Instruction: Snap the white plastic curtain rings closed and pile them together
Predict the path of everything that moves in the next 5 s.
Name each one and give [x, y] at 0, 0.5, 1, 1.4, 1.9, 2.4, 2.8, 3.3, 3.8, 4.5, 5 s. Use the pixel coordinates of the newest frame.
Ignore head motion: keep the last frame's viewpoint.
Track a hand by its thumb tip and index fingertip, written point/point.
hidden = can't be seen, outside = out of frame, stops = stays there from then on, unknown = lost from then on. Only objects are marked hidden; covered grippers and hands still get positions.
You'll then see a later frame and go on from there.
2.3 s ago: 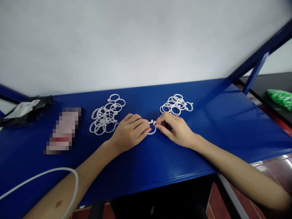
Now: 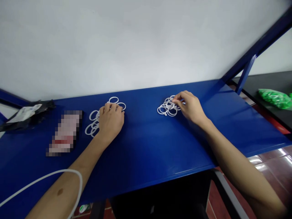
white plastic curtain ring: [121, 106] [132, 111] [151, 121] [151, 119] [148, 126] [149, 128] [150, 126] [151, 123] [178, 100] hidden hidden
white plastic curtain ring: [114, 100] [114, 100] [114, 100] [114, 100] [114, 100] [114, 100] [114, 100] [114, 100] [111, 104] [136, 108] [153, 124]
left hand: [125, 111]/[124, 111] [136, 116]/[137, 116] [145, 126]/[150, 127] [146, 125]/[146, 122] [152, 132]/[150, 120] [150, 135]/[153, 115] [151, 132]/[152, 120] [148, 130]/[149, 114] [124, 110]/[120, 106] [133, 115]/[138, 115] [146, 133]/[156, 133]
right hand: [173, 100]/[175, 101] [172, 102]/[172, 104] [155, 122]/[151, 117] [153, 126]/[156, 122] [149, 131]/[154, 132] [153, 133]/[151, 130] [154, 129]/[151, 125] [156, 127]/[152, 127] [177, 97]/[177, 99] [171, 102]/[171, 104] [155, 122]/[151, 115]

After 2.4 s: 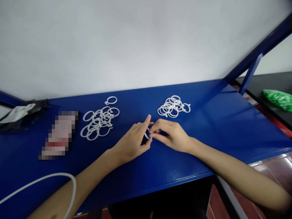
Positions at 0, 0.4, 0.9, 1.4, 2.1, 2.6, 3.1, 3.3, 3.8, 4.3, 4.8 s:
white plastic curtain ring: [148, 134] [149, 132] [150, 129] [180, 102] hidden hidden hidden hidden hidden hidden hidden
white plastic curtain ring: [112, 100] [112, 100] [112, 100] [109, 104] [134, 109] [152, 127] [147, 133] [148, 133] [150, 135] [177, 103] hidden
white plastic curtain ring: [115, 112] [115, 112] [115, 112] [115, 112] [115, 112] [115, 112] [115, 112] [115, 112] [115, 112] [115, 113] [122, 115]
left hand: [150, 138]/[153, 117] [151, 135]/[151, 123] [148, 133]/[149, 116] [123, 111]/[118, 107] [132, 117]/[137, 117] [146, 136]/[155, 137] [152, 138]/[150, 126] [152, 137]/[151, 126] [153, 140]/[153, 128] [118, 112]/[119, 106] [121, 108]/[121, 110]
right hand: [152, 137]/[150, 134] [154, 132]/[150, 128] [156, 130]/[152, 130] [179, 98]/[178, 100] [172, 103]/[172, 105] [154, 125]/[151, 118] [150, 131]/[152, 130] [152, 132]/[151, 130] [155, 133]/[153, 137] [174, 100]/[175, 101] [174, 100]/[174, 101]

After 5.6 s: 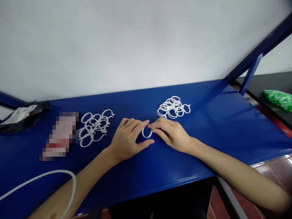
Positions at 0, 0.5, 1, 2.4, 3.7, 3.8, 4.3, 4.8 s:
white plastic curtain ring: [147, 131] [147, 137] [175, 106] [177, 123] stops
white plastic curtain ring: [108, 114] [108, 114] hidden [142, 130] [147, 138] [147, 138] [171, 111] [175, 113]
left hand: [152, 137]/[149, 123] [155, 143]/[150, 132] [127, 113]/[121, 106] [142, 129]/[144, 124] [154, 140]/[155, 129] [155, 141]/[154, 130] [116, 116]/[123, 110] [107, 116]/[111, 119]
right hand: [155, 131]/[149, 129] [153, 136]/[154, 139] [171, 102]/[172, 101] [152, 134]/[148, 128] [153, 140]/[151, 140] [153, 139]/[152, 141] [170, 108]/[172, 108] [171, 111]/[172, 110]

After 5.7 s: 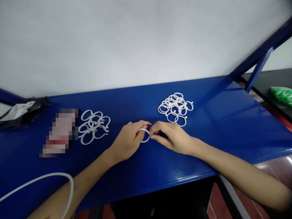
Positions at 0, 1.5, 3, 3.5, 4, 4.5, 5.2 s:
white plastic curtain ring: [144, 135] [173, 113] hidden hidden hidden hidden hidden
white plastic curtain ring: hidden hidden [135, 124] [147, 130] [152, 121] [151, 128] [172, 108]
left hand: [144, 127]/[151, 125] [117, 111]/[109, 108] [131, 116]/[130, 120] [136, 128]/[144, 124] [143, 128]/[141, 131] [149, 134]/[144, 120] [146, 133]/[139, 125]
right hand: [152, 137]/[152, 134] [171, 109]/[171, 110] [151, 138]/[146, 124] [153, 132]/[149, 130] [157, 125]/[154, 123] [157, 129]/[155, 130] [173, 106]/[170, 108]

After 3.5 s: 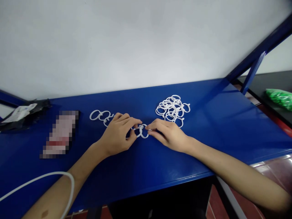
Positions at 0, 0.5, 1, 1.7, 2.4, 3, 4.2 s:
white plastic curtain ring: [144, 131] [149, 123] [148, 129] [169, 110] hidden hidden hidden
white plastic curtain ring: hidden hidden [136, 128] [136, 128] [140, 124] [147, 131] [148, 130]
white plastic curtain ring: hidden hidden hidden hidden [138, 126] [144, 128] [144, 127]
left hand: [134, 129]/[141, 126] [140, 129]/[139, 132] [146, 135]/[142, 121] [144, 134]/[138, 126] [139, 128]/[138, 132] [144, 131]/[143, 133] [138, 127]/[144, 122]
right hand: [150, 133]/[147, 131] [154, 126]/[151, 124] [154, 130]/[152, 131] [169, 108]/[167, 109] [160, 122]/[156, 113] [150, 139]/[146, 132] [152, 132]/[150, 129]

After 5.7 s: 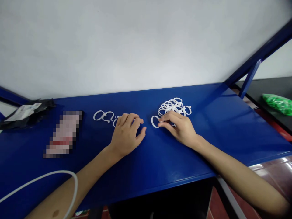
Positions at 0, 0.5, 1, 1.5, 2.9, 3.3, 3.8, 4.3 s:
white plastic curtain ring: [156, 122] [151, 135] [172, 114] [187, 115] [184, 115] [186, 117] [188, 121] [188, 121]
white plastic curtain ring: [142, 128] [138, 126] [135, 125] [138, 122] [139, 123] [148, 125] [152, 132] [152, 132]
left hand: [144, 126]/[142, 124] [154, 138]/[153, 129] [146, 130]/[141, 121] [140, 127]/[140, 130] [139, 126]/[138, 129] [146, 130]/[146, 133] [154, 140]/[149, 133] [153, 137]/[149, 133]
right hand: [161, 124]/[161, 124] [154, 140]/[155, 133] [169, 113]/[170, 114] [188, 108]/[185, 111] [182, 112]/[185, 114] [171, 117]/[172, 118] [155, 136]/[155, 131] [155, 137]/[155, 132]

